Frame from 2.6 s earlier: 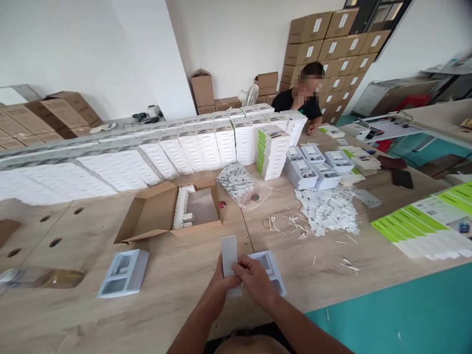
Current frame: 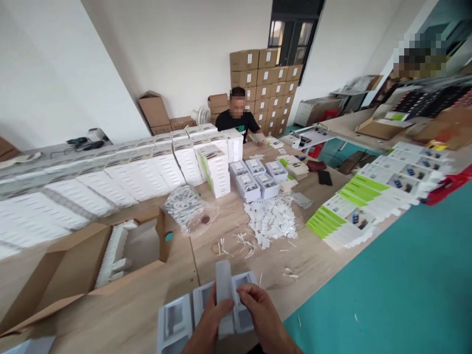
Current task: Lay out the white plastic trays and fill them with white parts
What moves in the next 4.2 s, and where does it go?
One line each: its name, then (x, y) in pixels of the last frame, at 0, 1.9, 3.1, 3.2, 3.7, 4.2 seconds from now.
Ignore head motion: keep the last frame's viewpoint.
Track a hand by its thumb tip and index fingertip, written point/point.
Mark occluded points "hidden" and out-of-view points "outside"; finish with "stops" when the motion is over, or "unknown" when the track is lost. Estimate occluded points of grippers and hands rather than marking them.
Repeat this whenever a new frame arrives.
white plastic tray: (175, 325) (175, 325) (175, 325) (175, 325) (150, 344) outside
white plastic tray: (204, 303) (204, 303) (204, 303) (204, 303) (203, 313) (169, 336)
white plastic tray: hidden hidden (312, 250) (315, 248) (330, 248) (330, 248)
white plastic tray: (224, 293) (255, 275) (129, 350) (140, 338) outside outside
left hand: (234, 298)/(228, 274) (256, 280)/(242, 257) (144, 332)/(113, 343) (147, 333)/(119, 341) (152, 349)/(135, 336) outside/(120, 343)
right hand: (241, 288)/(239, 291) (297, 248)/(298, 252) (324, 244)/(326, 241) (315, 253)/(317, 244) outside/(192, 329) (260, 284)/(261, 264)

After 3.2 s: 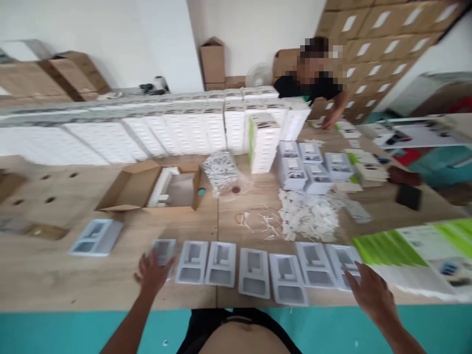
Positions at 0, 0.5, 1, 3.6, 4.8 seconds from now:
stack of white plastic trays: (96, 237) (96, 237) (96, 237) (57, 238) hidden
white plastic tray: (192, 263) (169, 265) (143, 263) (86, 270) (86, 270)
white plastic tray: (221, 265) (211, 264) (173, 265) stops
white plastic tray: (288, 279) (288, 279) (278, 274) (203, 276) (216, 271)
white plastic tray: (164, 257) (133, 267) (104, 265) (20, 274) (20, 274)
left hand: (169, 256)/(150, 250) (170, 267)/(161, 253) (156, 270)/(151, 252) (82, 244)/(65, 235) unknown
right hand: (344, 271)/(349, 263) (202, 298)/(200, 270) (269, 268)/(275, 252) (173, 289)/(183, 282) (208, 263)/(224, 252)

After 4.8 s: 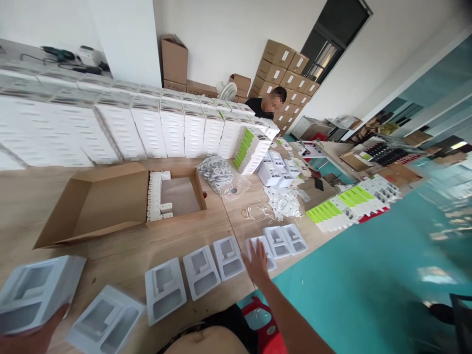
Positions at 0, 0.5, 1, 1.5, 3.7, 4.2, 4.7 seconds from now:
white plastic tray: (229, 258) (229, 258) (229, 258) (240, 253) (241, 249) stops
white plastic tray: hidden hidden hidden hidden hidden (241, 237) (317, 229)
white plastic tray: hidden hidden hidden hidden (190, 251) (255, 236) (291, 227)
right hand: (243, 253)/(250, 241) (246, 250)/(249, 241) (241, 273)/(243, 260) (226, 279)/(226, 265) (203, 253)/(198, 253) (275, 239)/(264, 240) (330, 223)/(325, 229)

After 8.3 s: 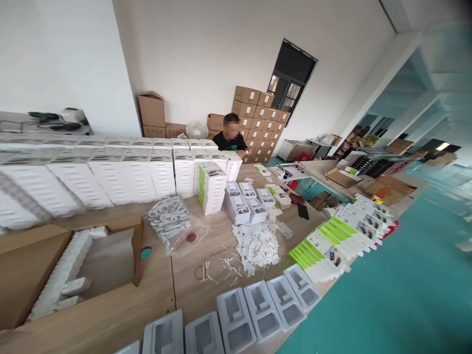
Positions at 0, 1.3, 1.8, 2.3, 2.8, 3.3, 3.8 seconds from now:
bunch of white parts: hidden (64, 306) (36, 311) outside hidden hidden hidden

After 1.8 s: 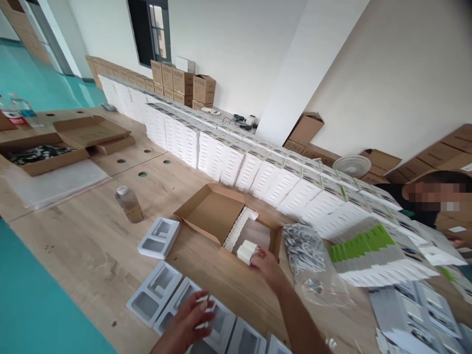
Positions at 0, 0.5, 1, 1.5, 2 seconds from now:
bunch of white parts: (247, 252) outside (126, 326) (126, 322) (137, 310)
small white part: hidden hidden (159, 280) (155, 279) (150, 272)
left hand: (198, 300)/(206, 296) outside (144, 296)/(145, 308) (146, 292)/(148, 300) (155, 279)/(161, 291)
right hand: (245, 263)/(243, 250) outside (163, 292)/(164, 279) (162, 291)/(161, 282) (143, 326)/(144, 313)

